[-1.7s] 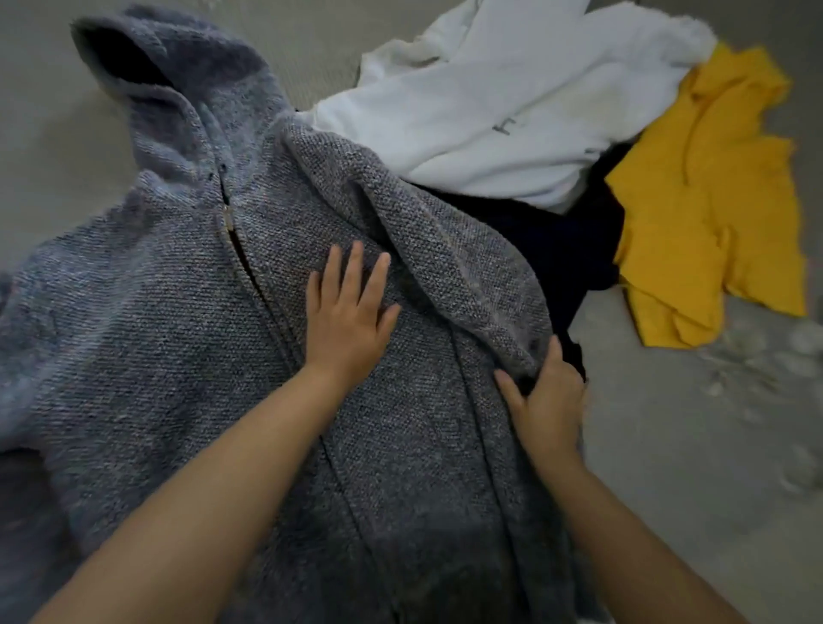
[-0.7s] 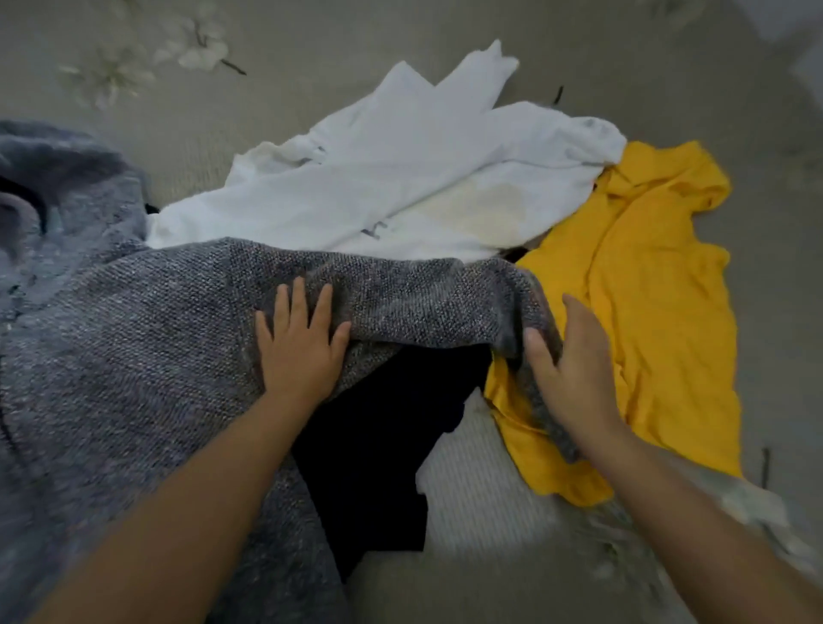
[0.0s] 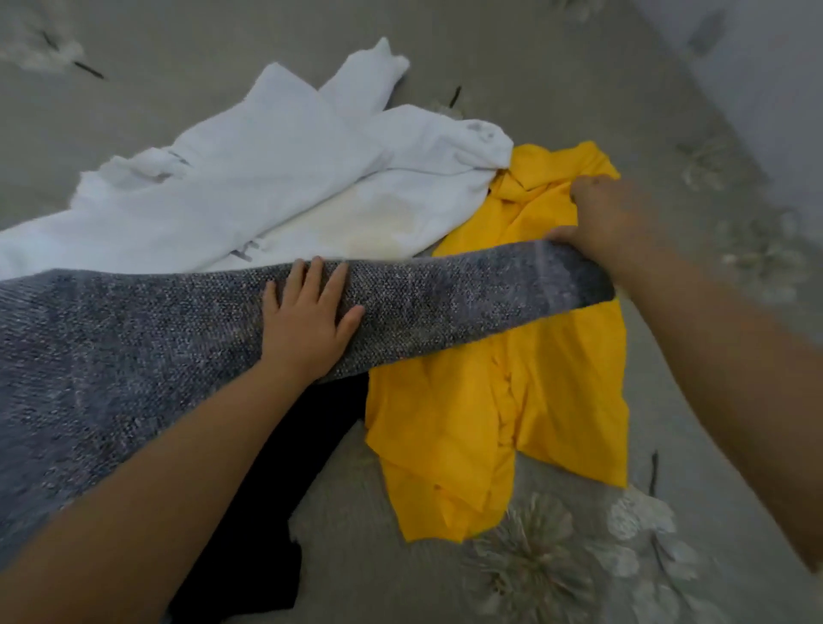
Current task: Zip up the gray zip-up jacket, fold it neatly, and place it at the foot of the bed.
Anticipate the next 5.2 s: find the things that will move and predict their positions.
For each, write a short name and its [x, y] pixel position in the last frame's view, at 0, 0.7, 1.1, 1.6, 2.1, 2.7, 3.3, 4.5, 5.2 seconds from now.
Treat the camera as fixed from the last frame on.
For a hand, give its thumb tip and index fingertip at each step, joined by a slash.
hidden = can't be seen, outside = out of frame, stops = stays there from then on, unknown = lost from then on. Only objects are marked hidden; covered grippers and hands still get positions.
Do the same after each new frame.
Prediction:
gray knit zip-up hooded jacket: [90, 386] [94, 395] outside outside outside outside outside outside outside
left hand: [361, 305]/[338, 258] [378, 338]/[356, 273] outside/[2, 369] outside outside outside unknown
right hand: [543, 231]/[575, 209] [498, 306]/[540, 277] [242, 319]/[245, 254] outside outside outside outside outside outside

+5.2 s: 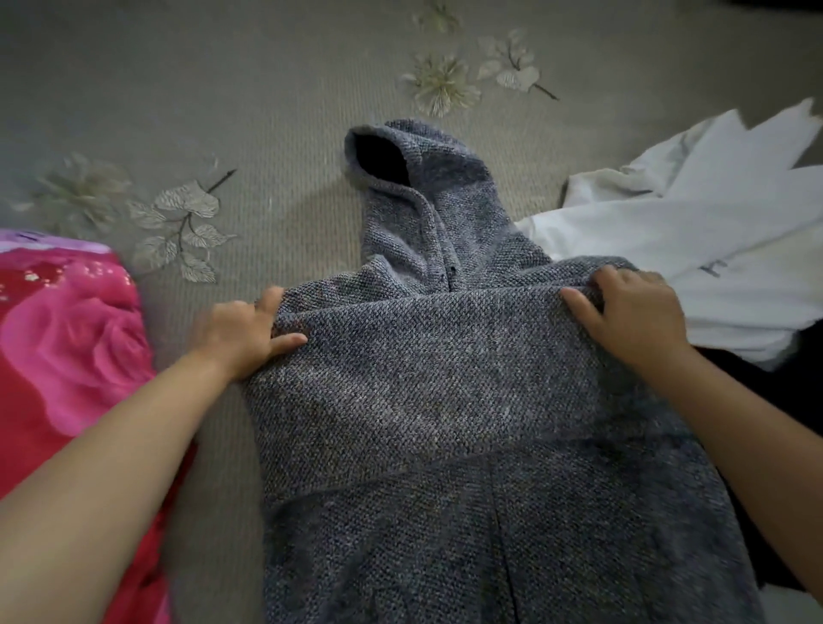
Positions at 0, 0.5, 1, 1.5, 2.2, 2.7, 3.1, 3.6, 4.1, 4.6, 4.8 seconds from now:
gray knit zip-up hooded jacket: [489, 444] [490, 460] [484, 447] [482, 433] [457, 402] [478, 389] [508, 545] [518, 549] [514, 568] [514, 584] [517, 589]
left hand: [303, 331]/[269, 290] [356, 338]/[321, 298] [340, 333]/[323, 287] [353, 297]/[329, 266] [354, 283]/[329, 254] [330, 260]/[292, 249] [469, 481]/[434, 383] [465, 444]/[382, 398] [470, 524]/[428, 447] [468, 586]/[411, 507] outside
right hand: [560, 287]/[600, 288] [556, 286]/[591, 254] [557, 302]/[560, 264] [457, 169]/[472, 145] [416, 188]/[449, 181] [440, 193]/[479, 82] [528, 532]/[539, 479] [529, 410]/[530, 421] [526, 513]/[545, 447] [549, 580]/[548, 496] outside

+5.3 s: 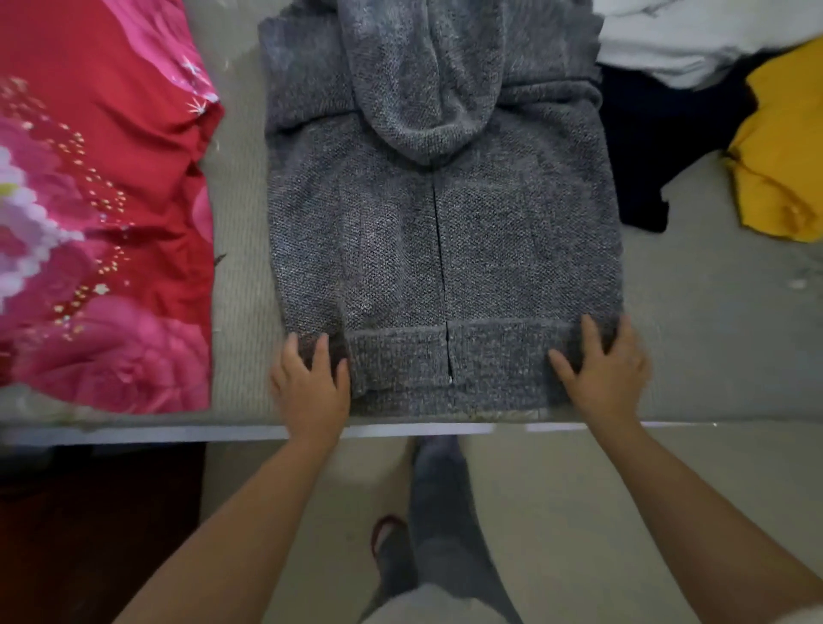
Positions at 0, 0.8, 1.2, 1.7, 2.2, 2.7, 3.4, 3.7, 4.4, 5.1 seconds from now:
gray knit zip-up hooded jacket: [437, 193] [443, 218] [442, 219] [440, 230] [439, 220] [426, 351] [437, 188] [428, 164] [427, 165] [435, 150]
left hand: [345, 359]/[322, 341] [357, 373]/[345, 387] [381, 408]/[353, 368] [334, 406]/[304, 382] [310, 385]/[261, 352] [257, 549]/[181, 497] [173, 118]/[113, 166] [206, 44]/[187, 82] [287, 154]/[244, 131] [288, 116]/[238, 63]
right hand: [553, 345]/[582, 319] [520, 373]/[520, 353] [532, 371]/[550, 378] [563, 399]/[571, 369] [592, 360]/[622, 323] [617, 528]/[655, 471] [681, 58]/[690, 58] [601, 20]/[585, 43] [552, 102]/[598, 106] [572, 114]/[616, 69]

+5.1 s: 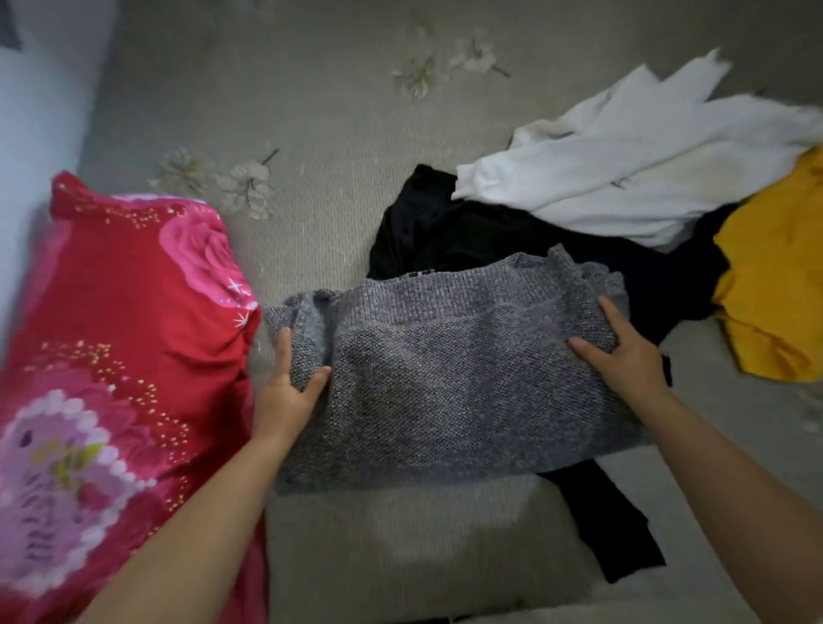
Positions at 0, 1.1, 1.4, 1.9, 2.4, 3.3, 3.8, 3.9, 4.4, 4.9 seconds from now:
gray knit zip-up hooded jacket: [457, 380] hidden hidden hidden hidden hidden outside outside outside outside

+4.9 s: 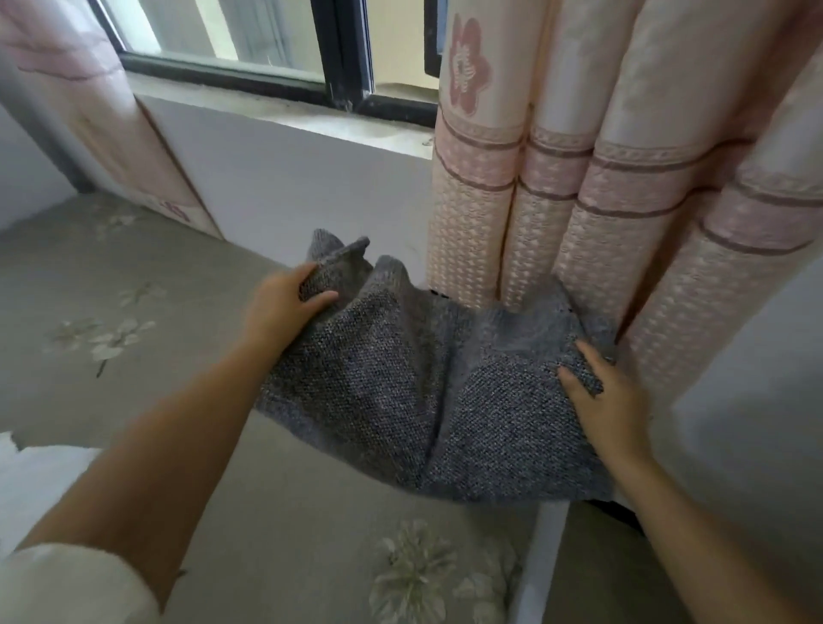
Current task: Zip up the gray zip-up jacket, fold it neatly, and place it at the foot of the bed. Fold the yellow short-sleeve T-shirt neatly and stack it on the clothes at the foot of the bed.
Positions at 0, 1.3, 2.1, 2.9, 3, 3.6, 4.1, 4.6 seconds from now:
gray knit zip-up hooded jacket: [444, 392] [427, 367] hidden hidden hidden hidden hidden hidden
left hand: [336, 292]/[312, 257] [254, 536]/[223, 520] outside outside outside outside unknown
right hand: [561, 369]/[580, 336] [333, 463]/[365, 463] outside outside outside outside unknown

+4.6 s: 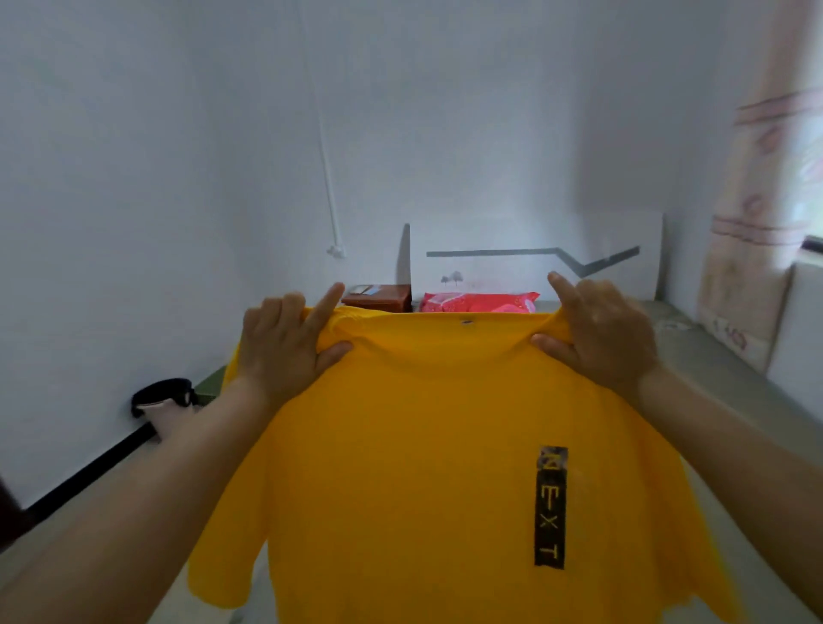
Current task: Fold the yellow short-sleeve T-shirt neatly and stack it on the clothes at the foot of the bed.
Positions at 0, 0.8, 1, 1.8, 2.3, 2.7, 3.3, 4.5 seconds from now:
yellow short-sleeve T-shirt: [450, 482] [403, 579] [404, 561] [406, 581] [405, 551] [405, 549] [405, 562] [435, 585]
left hand: [348, 329]/[326, 272] [359, 447]/[354, 432] [367, 440]/[362, 427] [410, 497]/[406, 488] [466, 501]/[457, 507] [470, 503]/[463, 502] [380, 490]/[368, 484] [298, 487]/[279, 497]
right hand: [531, 324]/[554, 276] [442, 476]/[455, 443] [448, 472]/[459, 437] [497, 508]/[504, 514] [560, 479]/[567, 486] [535, 502]/[561, 497] [438, 532]/[449, 523] [387, 508]/[406, 512]

